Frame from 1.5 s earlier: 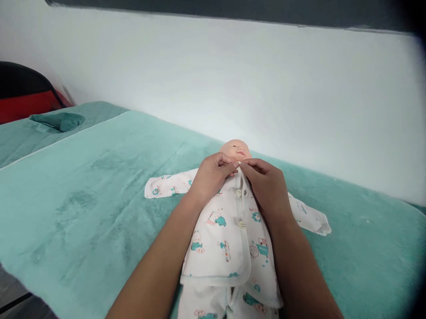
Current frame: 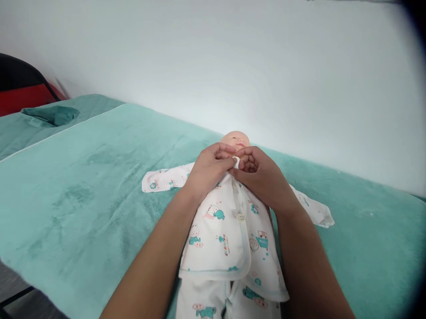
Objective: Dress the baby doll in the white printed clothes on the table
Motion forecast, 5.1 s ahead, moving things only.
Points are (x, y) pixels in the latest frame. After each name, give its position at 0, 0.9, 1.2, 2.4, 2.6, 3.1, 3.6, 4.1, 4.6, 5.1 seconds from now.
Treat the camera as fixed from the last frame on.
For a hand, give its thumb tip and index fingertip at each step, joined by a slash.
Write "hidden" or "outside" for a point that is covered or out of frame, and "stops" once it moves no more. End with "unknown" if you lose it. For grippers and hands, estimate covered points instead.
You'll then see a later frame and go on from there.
left hand: (238, 162)/(237, 153) (234, 164)/(235, 153) (235, 161)/(235, 154) (234, 162)/(236, 155) (229, 160)/(238, 157) (231, 162)/(237, 165) (241, 191)/(238, 188) (240, 183)/(234, 183) (247, 191)/(241, 184) (241, 184)/(238, 182)
right hand: (233, 169)/(235, 158) (234, 170)/(232, 158) (234, 169)/(232, 159) (240, 167)/(238, 154) (242, 167)/(239, 155) (241, 166)/(251, 178) (246, 193)/(258, 207) (247, 181)/(247, 186) stops

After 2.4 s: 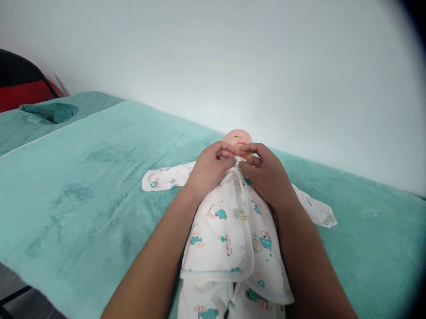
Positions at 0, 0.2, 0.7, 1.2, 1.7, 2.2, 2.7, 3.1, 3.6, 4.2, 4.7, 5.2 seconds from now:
white printed baby shirt: (234, 225) (233, 225) (235, 225) (235, 223) (238, 221) stops
left hand: (236, 161)/(239, 153) (232, 159)/(240, 156) (234, 161)/(240, 164) (244, 190)/(241, 187) (244, 182)/(237, 182) (250, 190)/(244, 183) (244, 183)/(241, 181) (246, 182)/(239, 179) (248, 187)/(237, 179) (243, 187)/(239, 180) (238, 187)/(239, 182) (246, 216)/(236, 212)
right hand: (243, 166)/(240, 152) (245, 165)/(241, 153) (244, 165)/(254, 177) (249, 193)/(261, 207) (250, 180)/(251, 185) (252, 180)/(252, 186) (250, 180)/(251, 187) (251, 179)/(252, 187) (247, 187)/(248, 183) (242, 189)/(245, 182) (254, 178)/(253, 183) (254, 219)/(258, 220)

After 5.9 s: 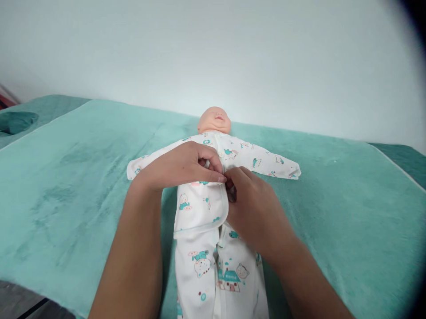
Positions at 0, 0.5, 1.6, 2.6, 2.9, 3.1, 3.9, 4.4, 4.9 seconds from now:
left hand: (225, 179)/(218, 180) (225, 180)/(217, 184) (225, 182)/(216, 174) (228, 181)/(221, 174) (222, 181)/(221, 174) (223, 181)/(219, 174) (221, 191)/(221, 179) (223, 181)/(226, 173) (217, 183)/(225, 176)
right hand: (228, 189)/(226, 191) (233, 174)/(240, 181) (229, 173)/(228, 185) (224, 188)/(228, 181) (223, 188)/(230, 182) (223, 188)/(230, 182) (225, 180)/(228, 178) stops

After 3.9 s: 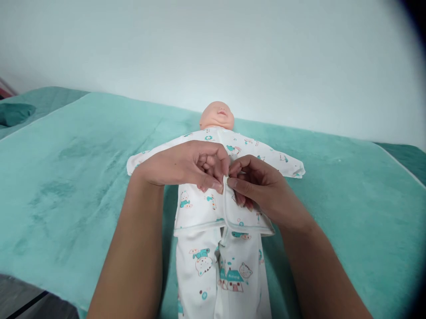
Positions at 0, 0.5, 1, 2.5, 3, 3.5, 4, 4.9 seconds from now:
white printed baby shirt: (220, 188) (224, 184) (222, 184) (222, 180) (222, 179) (221, 176) (219, 170) (230, 198)
left hand: (224, 189)/(224, 176) (226, 178)/(229, 170) (220, 181)/(228, 174) (221, 136)/(229, 133) (221, 136)/(229, 134) (202, 134)/(208, 133) (144, 170)/(139, 157) (145, 244)/(144, 227)
right hand: (228, 178)/(231, 176) (231, 174)/(232, 176) (229, 175)/(232, 177) (242, 143)/(242, 131) (241, 134)/(238, 137) (257, 137)/(256, 141) (292, 162)/(287, 162) (288, 258)/(285, 253)

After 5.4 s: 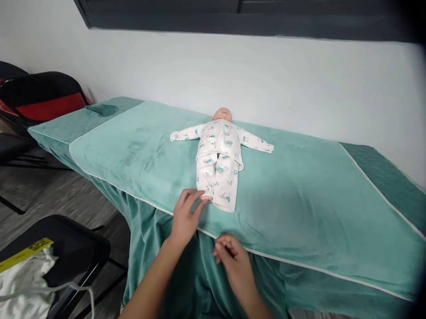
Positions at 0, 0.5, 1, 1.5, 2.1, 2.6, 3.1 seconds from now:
white printed baby shirt: (220, 140) (220, 140) (220, 140) (220, 140) (220, 140) (220, 132) (225, 132)
left hand: (203, 200)/(205, 191) (191, 200)/(194, 201) (196, 206)/(202, 201) (197, 195)/(204, 185) (188, 168)/(188, 164) (206, 139)/(205, 134) (207, 135)/(208, 132)
right hand: (219, 240)/(217, 245) outside (222, 208)/(226, 199) (229, 198)/(226, 202) (248, 159)/(247, 155) (230, 142)/(234, 136) unknown

